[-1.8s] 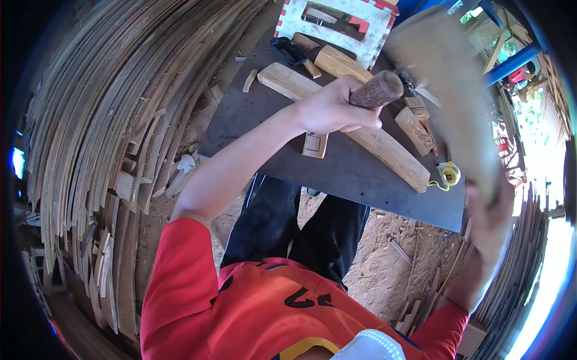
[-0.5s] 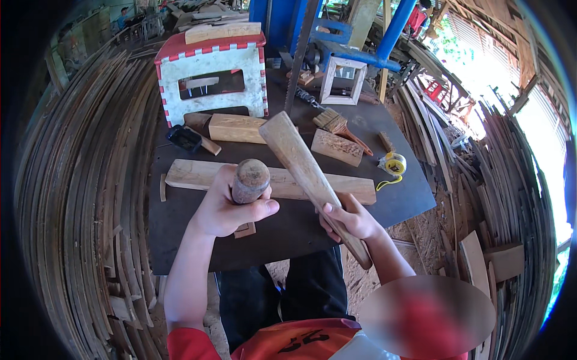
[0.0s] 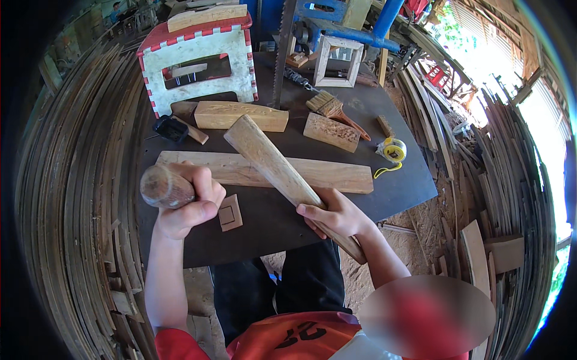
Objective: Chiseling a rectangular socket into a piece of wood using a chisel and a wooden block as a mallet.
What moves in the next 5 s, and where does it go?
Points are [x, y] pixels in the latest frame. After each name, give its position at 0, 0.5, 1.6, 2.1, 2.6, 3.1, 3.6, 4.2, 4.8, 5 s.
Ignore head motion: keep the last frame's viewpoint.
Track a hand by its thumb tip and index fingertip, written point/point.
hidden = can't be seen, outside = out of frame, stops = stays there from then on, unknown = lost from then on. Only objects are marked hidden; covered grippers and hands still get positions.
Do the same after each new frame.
narrow chisel with wooden handle: [179, 192] [155, 194] [150, 215] [154, 211] [153, 214] [154, 204] [170, 191] [242, 157] [206, 164] [199, 165]
long wooden mallet block: [290, 182] [298, 176] [291, 205] [287, 207] [286, 209] [301, 188] [299, 189] [440, 135] [301, 184] [290, 210]
left hand: [213, 212]/[194, 208] [160, 182]/[160, 199] [152, 224]/[155, 221] [168, 217]/[167, 219] [135, 215]/[143, 219] [125, 193]/[132, 207] [134, 190]/[148, 191] [269, 162]/[262, 173] [238, 175]/[228, 187] [232, 177]/[209, 190]
right hand: [299, 209]/[296, 205] [306, 199]/[304, 204] [320, 237]/[333, 206] [317, 239]/[328, 208] [315, 238]/[328, 214] [327, 225]/[333, 202] [324, 222]/[330, 205] [444, 150]/[424, 126] [327, 220]/[344, 203] [319, 234]/[333, 209]

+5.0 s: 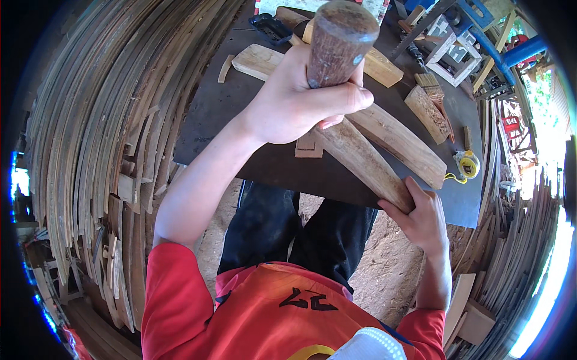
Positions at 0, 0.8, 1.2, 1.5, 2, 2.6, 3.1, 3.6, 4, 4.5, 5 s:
narrow chisel with wooden handle: [332, 63] [205, 100] [251, 89] [251, 90] [286, 89] [341, 76] [372, 102] [377, 96] [350, 42] [357, 18] [326, 26]
long wooden mallet block: [365, 164] [383, 152] [389, 156] [390, 155] [407, 138] [402, 139] [478, 126] [556, 138] [409, 37] [406, 69] [400, 91]
small wood piece with marked rectangle: [308, 144] [308, 144] [308, 144] [308, 144] [308, 144] [308, 144] [308, 144] [308, 144] [330, 128] [343, 92] [341, 90]
left hand: [365, 96]/[329, 95] [171, 57]/[174, 89] [229, 38]/[223, 78] [241, 43]/[230, 76] [245, 26]/[244, 41] [359, 93]/[341, 95] [404, 128]/[385, 125] [409, 128]/[394, 124] [388, 49]/[369, 65] [349, 1]/[356, 7] outside
right hand: [383, 203]/[405, 186] [395, 196]/[402, 177] [401, 195]/[403, 176] [401, 197]/[402, 175] [410, 173]/[403, 163] [408, 171]/[402, 168] [494, 228]/[494, 190] [519, 218]/[509, 191] [424, 87]/[438, 81] [424, 108]/[439, 97] [418, 121]/[431, 103]

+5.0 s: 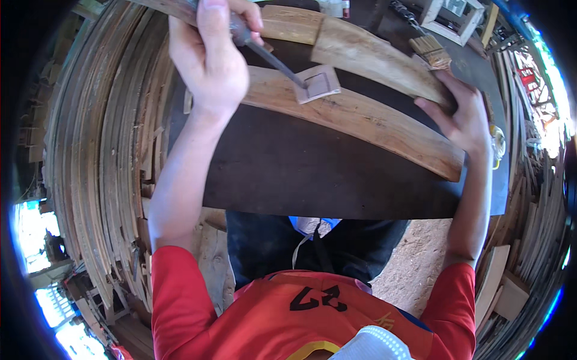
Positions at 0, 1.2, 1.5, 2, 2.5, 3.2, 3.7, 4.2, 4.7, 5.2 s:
narrow chisel with wooden handle: [234, 31] [250, 108] [273, 149] [198, 63] [202, 48] [371, 56] [361, 83] stops
long wooden mallet block: [389, 67] [386, 82] [382, 87] [378, 72] [376, 71] [468, 39] [435, 68] [425, 58] [423, 52] [423, 52]
small wood piece with marked rectangle: [316, 84] [320, 96] stops
left hand: [199, 1]/outside [272, 165]/[295, 35] [318, 196]/[297, 112] [131, 115]/[172, 13] [141, 51]/[207, 10] [376, 75]/[353, 53] [337, 105]/[342, 62] [303, 115]/[309, 77] [304, 113]/[295, 85] [309, 117]/[303, 84]
right hand: [420, 102]/[433, 75] [420, 118]/[432, 86] [413, 117]/[426, 83] [408, 110]/[420, 82] [402, 102]/[419, 76] [471, 73]/[484, 64] [435, 76]/[449, 59] [432, 75]/[448, 61] [456, 57]/[459, 56] [479, 53]/[477, 39]

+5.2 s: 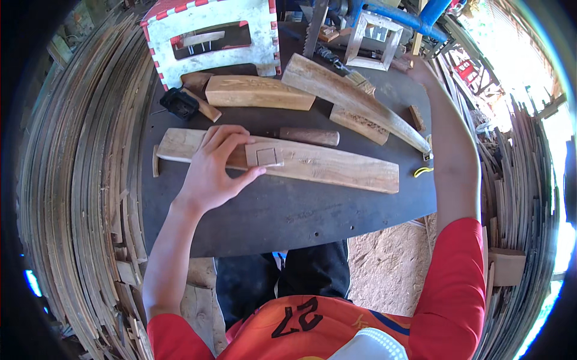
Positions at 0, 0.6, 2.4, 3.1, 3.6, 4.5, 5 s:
small wood piece with marked rectangle: [264, 155] [265, 154] [236, 224] [240, 222] stops
wide chisel with wooden handle and metal ferrule: [397, 62] [407, 66] [203, 327] [186, 279] [194, 275] [176, 299] [177, 336]
left hand: [257, 170]/[249, 143] [255, 169]/[248, 143] [231, 235]/[217, 209] [226, 231]/[222, 211] [226, 232]/[222, 212] [227, 232]/[222, 212] [204, 226]/[199, 200]
right hand: [406, 70]/[402, 58] [417, 79]/[413, 65] unknown

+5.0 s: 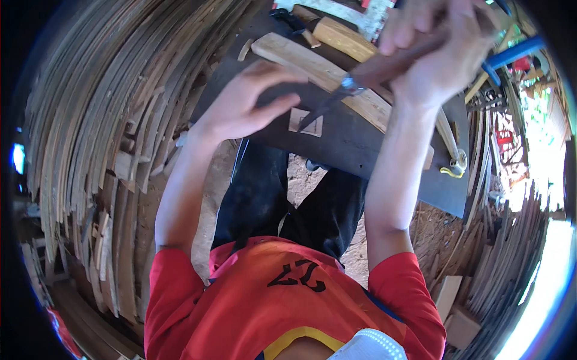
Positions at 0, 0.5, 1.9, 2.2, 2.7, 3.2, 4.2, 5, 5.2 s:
long wooden mallet block: [442, 121] [442, 121] [442, 121] [442, 121] [442, 121] [449, 78] hidden [566, 166] hidden
wide chisel with wooden handle and metal ferrule: [374, 72] outside [352, 71] [393, 65] [404, 58] [373, 37] [475, 93] [458, 71] [464, 72]
right hand: outside [425, 38]/outside [376, 119]/[389, 109] [375, 120]/[387, 112] [426, 106]/[442, 100] [449, 110]/[464, 102] [554, 205]/[537, 201] [546, 192]/[545, 176] [556, 208]/[546, 208]

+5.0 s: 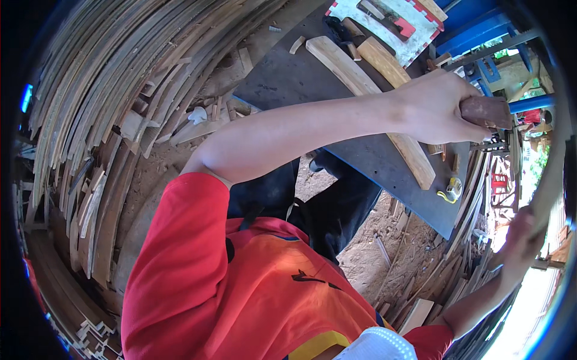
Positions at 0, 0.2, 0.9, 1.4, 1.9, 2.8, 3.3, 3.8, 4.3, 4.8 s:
long wooden mallet block: [545, 193] [547, 223] [515, 148] [545, 182] [544, 194] [554, 210] [442, 153] [408, 142] stops
wide chisel with wooden handle and metal ferrule: [473, 110] [477, 111] [461, 115] [459, 122] [460, 121] [467, 127] [438, 86] [318, 67] [380, 67] [355, 85]
left hand: [484, 138]/[473, 115] [482, 141]/[471, 121] [472, 141]/[466, 127] [471, 147]/[472, 130] [472, 150]/[472, 135] [476, 155]/[470, 143] [460, 127]/[443, 114] [262, 35]/[259, 49] [370, 35]/[343, 41] [325, 104]/[320, 87]
right hand: [527, 217]/[528, 206] [534, 229]/[526, 232] [496, 209]/[514, 195] [510, 221]/[513, 214] [510, 231]/[510, 214] [513, 241]/[508, 228] [440, 188]/[454, 189] [410, 154]/[426, 149] [357, 144]/[378, 118] [350, 135]/[364, 124]

